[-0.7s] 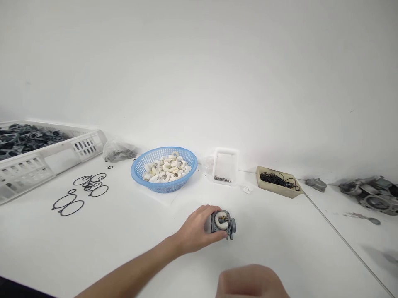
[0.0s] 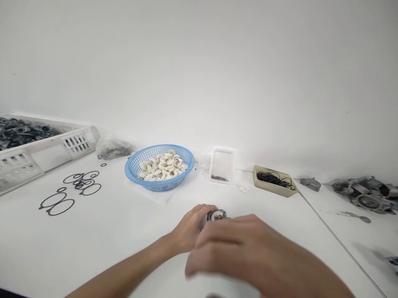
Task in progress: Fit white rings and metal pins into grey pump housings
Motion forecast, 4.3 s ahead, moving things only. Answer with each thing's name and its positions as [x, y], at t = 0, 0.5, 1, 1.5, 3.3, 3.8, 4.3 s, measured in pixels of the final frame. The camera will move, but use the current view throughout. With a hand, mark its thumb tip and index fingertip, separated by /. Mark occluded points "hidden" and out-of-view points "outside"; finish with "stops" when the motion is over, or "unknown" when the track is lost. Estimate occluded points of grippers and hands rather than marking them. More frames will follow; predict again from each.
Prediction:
grey pump housing with white ring: [216, 218] [219, 222] [219, 223] [214, 223] hidden [389, 262] [389, 262]
left hand: [219, 233]/[219, 211] [221, 235]/[220, 214] [221, 234]/[220, 213] [202, 197]/[204, 208] [215, 214]/[219, 216] [219, 226]/[223, 222] [217, 227]/[218, 220]
right hand: [216, 267]/[198, 264] [234, 210]/[224, 214] [231, 214]/[223, 211] [225, 233]/[223, 222] unknown

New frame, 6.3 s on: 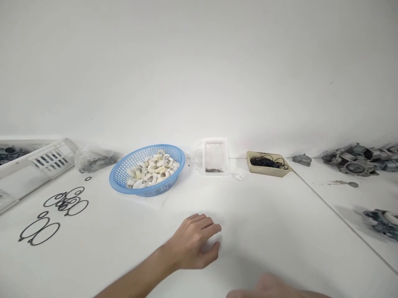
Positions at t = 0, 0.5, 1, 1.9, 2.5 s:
left hand: [216, 243]/[220, 236] [217, 242]/[221, 236] [214, 237]/[218, 233] [137, 173]/[141, 169] [137, 182]/[141, 182]

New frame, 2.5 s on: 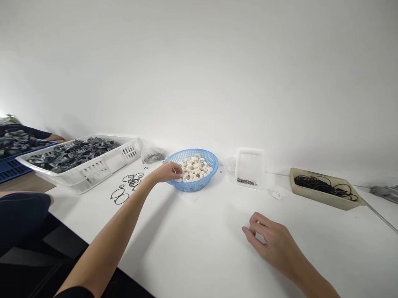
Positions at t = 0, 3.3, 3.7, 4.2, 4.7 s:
left hand: [179, 176]/[181, 176] [133, 166]/[132, 164] [132, 167]/[130, 165] unknown

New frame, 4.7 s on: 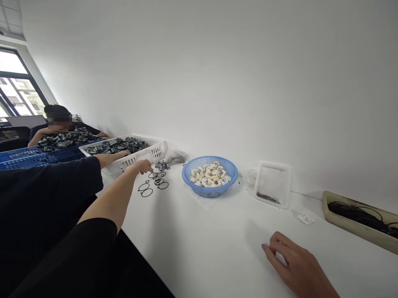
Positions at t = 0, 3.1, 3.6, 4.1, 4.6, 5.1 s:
grey pump housing: [162, 166] [162, 166] [164, 162] [163, 150] [263, 232] [265, 230]

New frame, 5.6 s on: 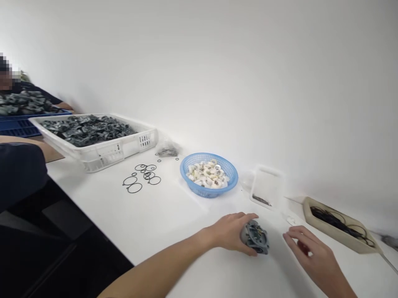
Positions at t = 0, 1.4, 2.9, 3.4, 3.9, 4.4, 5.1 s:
small metal pin: hidden hidden hidden hidden hidden [271, 219] [273, 233]
left hand: [255, 260]/[259, 217] [262, 255]/[258, 228] [261, 246]/[256, 227] [260, 247]/[256, 228] [260, 247]/[256, 228] [260, 240]/[262, 221] [265, 248]/[278, 245]
right hand: [284, 236]/[286, 241] [258, 212]/[256, 211] [256, 197]/[259, 194] [255, 197]/[258, 195] [253, 195]/[257, 194] [271, 223]/[271, 225] [275, 259]/[276, 258]

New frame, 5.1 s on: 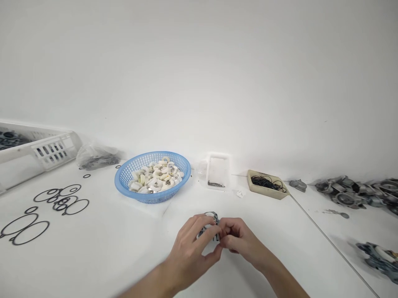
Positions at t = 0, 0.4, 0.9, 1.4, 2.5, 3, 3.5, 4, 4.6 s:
small metal pin: [221, 218] [221, 228] [222, 215] [218, 214] [218, 212] [216, 214] [216, 216] [216, 220] hidden
left hand: [214, 238]/[223, 231] [218, 235]/[223, 232] [214, 232]/[215, 214] [216, 229]/[216, 216] [216, 230]/[216, 217] [217, 228]/[215, 216] [217, 229]/[215, 216] [216, 231]/[214, 217] [216, 234]/[213, 217]
right hand: [223, 244]/[225, 243] [221, 238]/[222, 231] [222, 211]/[224, 212] [218, 212]/[221, 214] [220, 209]/[217, 213] [220, 214]/[216, 215] [220, 216]/[216, 216] [222, 223]/[215, 217] [222, 227]/[216, 217]

